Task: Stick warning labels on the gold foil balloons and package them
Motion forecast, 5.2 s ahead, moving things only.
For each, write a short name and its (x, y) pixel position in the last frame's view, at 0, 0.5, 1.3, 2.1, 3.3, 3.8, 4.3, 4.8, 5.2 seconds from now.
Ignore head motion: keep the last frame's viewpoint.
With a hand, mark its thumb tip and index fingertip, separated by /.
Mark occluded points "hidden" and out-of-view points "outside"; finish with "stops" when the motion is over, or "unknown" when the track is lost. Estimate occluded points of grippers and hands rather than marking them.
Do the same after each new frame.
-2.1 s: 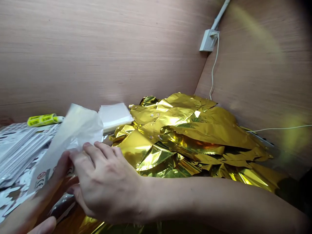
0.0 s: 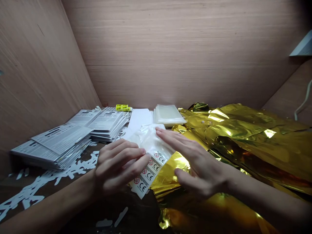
translucent warning label sheet: (150, 151) (152, 161) (156, 163) (156, 158) (159, 169) (150, 147) (145, 139) stops
small CE warning sticker: hidden hidden hidden hidden (161, 161) (157, 164) (154, 180) stops
left hand: (145, 161)/(150, 161) (142, 167)/(146, 159) (167, 174)/(161, 153) (160, 160)/(165, 152) (159, 164)/(161, 169) (146, 138)/(149, 143) (137, 129)/(140, 133) stops
right hand: (172, 170)/(155, 137) (176, 146)/(162, 137) (171, 152)/(163, 145) (169, 159)/(162, 157) (166, 162)/(164, 167) (161, 163)/(160, 166) (156, 182)/(158, 185) stops

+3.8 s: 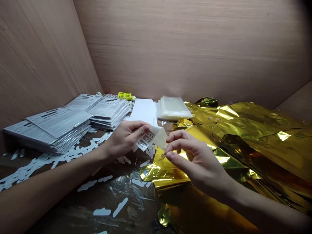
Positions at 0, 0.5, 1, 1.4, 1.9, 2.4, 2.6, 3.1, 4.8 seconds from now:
translucent warning label sheet: (154, 138) (149, 129) (149, 129) (149, 129) (149, 129) (150, 129) (150, 130) (149, 132) (146, 128)
small CE warning sticker: (163, 156) (157, 173) (157, 174) (156, 174) (156, 174) (156, 173) (156, 174) (156, 174) hidden
left hand: (152, 128)/(153, 133) (142, 117)/(144, 122) (143, 118)/(144, 126) (142, 119)/(144, 125) (143, 119)/(144, 125) (144, 120)/(145, 126) (144, 121)/(145, 126) (143, 121)/(144, 126) (140, 117)/(143, 123)
right hand: (167, 155)/(166, 159) (159, 174)/(161, 178) (160, 173)/(164, 179) (159, 174)/(163, 180) (160, 174)/(161, 180) (161, 172)/(161, 176) (162, 170)/(163, 168) unknown

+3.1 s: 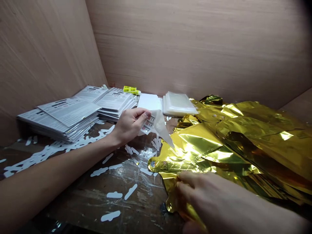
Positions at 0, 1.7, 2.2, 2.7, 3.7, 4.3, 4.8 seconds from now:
translucent warning label sheet: (157, 125) (154, 122) (158, 125) (158, 126) (172, 134) (166, 136) (161, 131)
small CE warning sticker: hidden hidden hidden hidden hidden (167, 132) (178, 123)
left hand: (151, 114)/(151, 120) (149, 110)/(150, 116) (151, 113)/(152, 119) (153, 114)/(154, 118) (169, 131)/(169, 130) (166, 135)/(167, 138) (157, 114)/(150, 129)

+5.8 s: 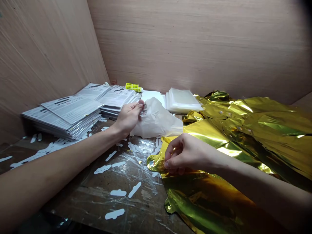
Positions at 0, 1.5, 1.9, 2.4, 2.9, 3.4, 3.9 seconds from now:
gold foil balloon: (224, 189) (224, 189) (224, 189) (224, 189) (237, 199) (257, 210) outside
right hand: (165, 168)/(167, 166) (163, 169)/(167, 171) (164, 168)/(165, 168) (166, 166)/(165, 165) (169, 146)/(164, 147) (180, 179)/(183, 172) (184, 170)/(181, 172)

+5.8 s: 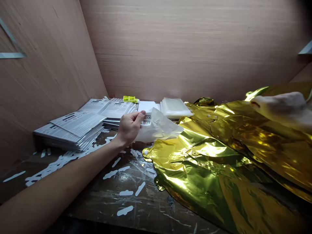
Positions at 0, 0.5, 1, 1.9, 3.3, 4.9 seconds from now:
translucent warning label sheet: (158, 127) (159, 128) (158, 130) (173, 132) (172, 141) (172, 148)
gold foil balloon: hidden (255, 145) (251, 137) (249, 129) stops
left hand: (145, 112)/(140, 125) (147, 114)/(142, 126) (150, 116)/(149, 115) (165, 132)/(164, 133) (164, 134)/(165, 137) (175, 164)/(163, 147)

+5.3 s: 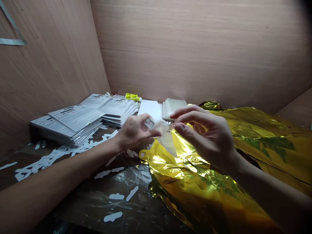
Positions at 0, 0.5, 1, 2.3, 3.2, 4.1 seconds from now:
translucent warning label sheet: (163, 133) (146, 114) (149, 113) (152, 117) (155, 121) (154, 117)
gold foil balloon: (212, 190) (212, 190) (212, 190) (220, 189) (229, 174) hidden
small CE warning sticker: (171, 127) (154, 156) (153, 157) hidden hidden hidden
left hand: (162, 135)/(153, 127) (141, 105)/(137, 107) (141, 106)/(136, 107) (146, 112)/(141, 110) (149, 117)/(144, 115) (145, 115)/(143, 115)
right hand: (173, 130)/(173, 132) (155, 155)/(157, 159) (155, 156)/(156, 163) (157, 147)/(157, 150) (178, 161)/(166, 152) unknown

